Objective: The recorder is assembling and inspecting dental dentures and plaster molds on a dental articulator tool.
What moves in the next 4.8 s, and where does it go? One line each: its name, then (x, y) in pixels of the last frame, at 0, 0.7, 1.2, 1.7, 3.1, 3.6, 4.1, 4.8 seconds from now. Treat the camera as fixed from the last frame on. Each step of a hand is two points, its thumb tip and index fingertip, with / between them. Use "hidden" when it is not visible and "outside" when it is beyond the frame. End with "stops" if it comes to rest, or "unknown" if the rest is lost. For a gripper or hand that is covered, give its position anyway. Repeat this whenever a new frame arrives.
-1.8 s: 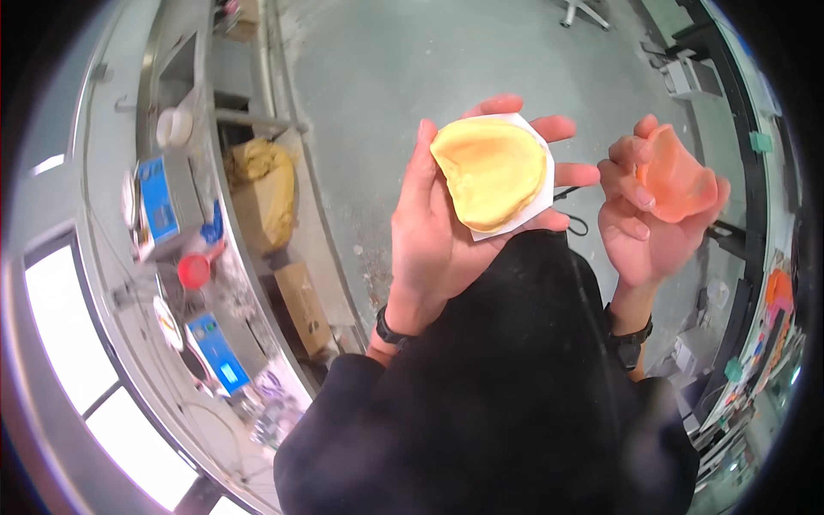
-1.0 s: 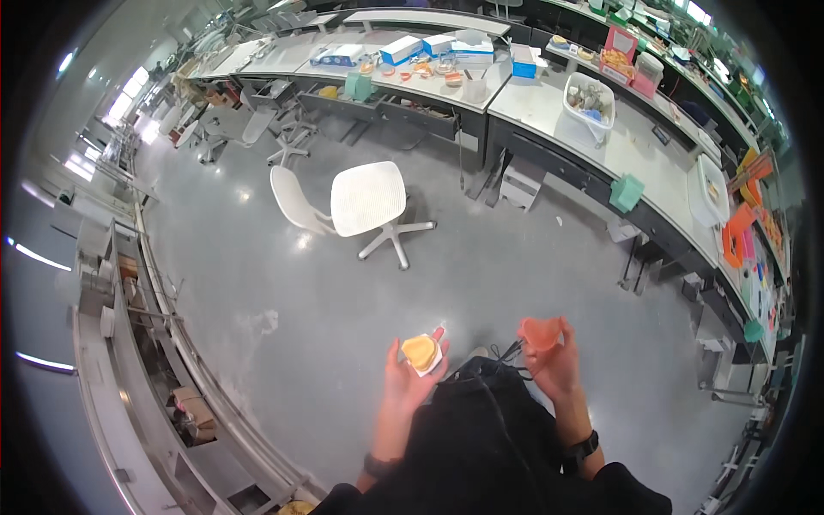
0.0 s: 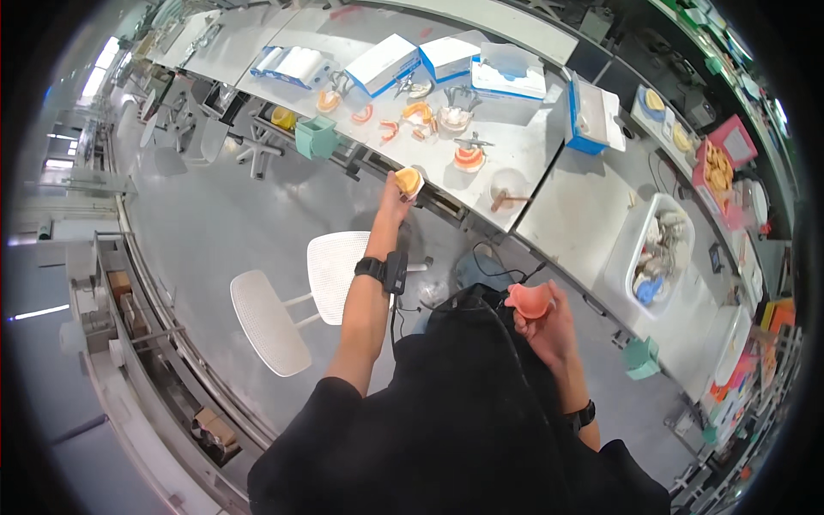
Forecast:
yellow dental plaster cast with white base: (408, 182) (418, 158) (418, 158) (418, 158) (418, 158) hidden hidden hidden
pink denture baseplate: (529, 300) (543, 169) (530, 160) (516, 152) (516, 152) (516, 152) hidden hidden
left hand: (390, 172)/(405, 175) (433, 131)/(439, 121) (444, 135)/(449, 129) (441, 136)/(449, 132) (611, 413)/(614, 425) (625, 486)/(626, 484) (641, 514)/outside (696, 500)/(690, 500)
right hand: (555, 283)/(516, 292) (535, 169)/(550, 163) (482, 146)/(480, 131) (467, 143)/(464, 137) (584, 446)/(603, 437) (613, 501)/(614, 499) (645, 513)/(646, 514) (691, 505)/(691, 505)

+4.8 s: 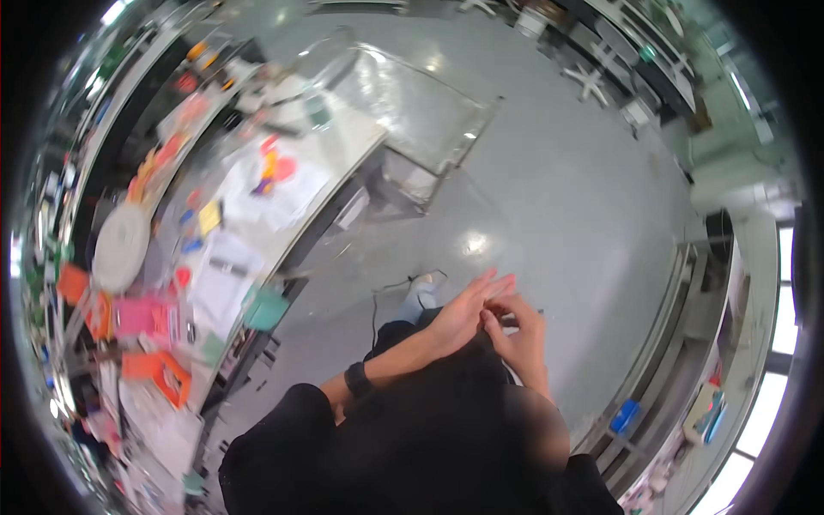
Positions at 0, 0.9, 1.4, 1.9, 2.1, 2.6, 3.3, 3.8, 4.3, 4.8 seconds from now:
left hand: (486, 275)/(503, 272) (559, 31)/(569, 34) outside outside outside (201, 18)/(197, 26) (109, 140)/(112, 141) (99, 170)/(102, 171) (95, 170)/(96, 174) (132, 113)/(132, 117)
right hand: (489, 312)/(492, 305) (570, 38)/(569, 36) outside outside outside (204, 19)/(205, 21) (102, 136)/(103, 138) (84, 201)/(85, 201) (86, 214)/(86, 214) (111, 179)/(112, 180)

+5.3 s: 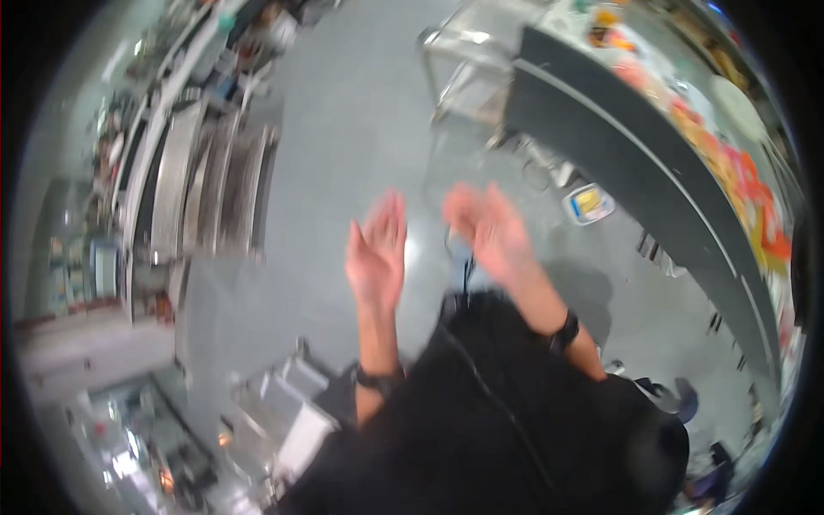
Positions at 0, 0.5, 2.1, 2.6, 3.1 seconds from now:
left hand: (343, 236)/(371, 222) (292, 84)/(286, 81) outside outside outside
right hand: (484, 197)/(449, 200) (290, 58)/(274, 81) outside outside outside

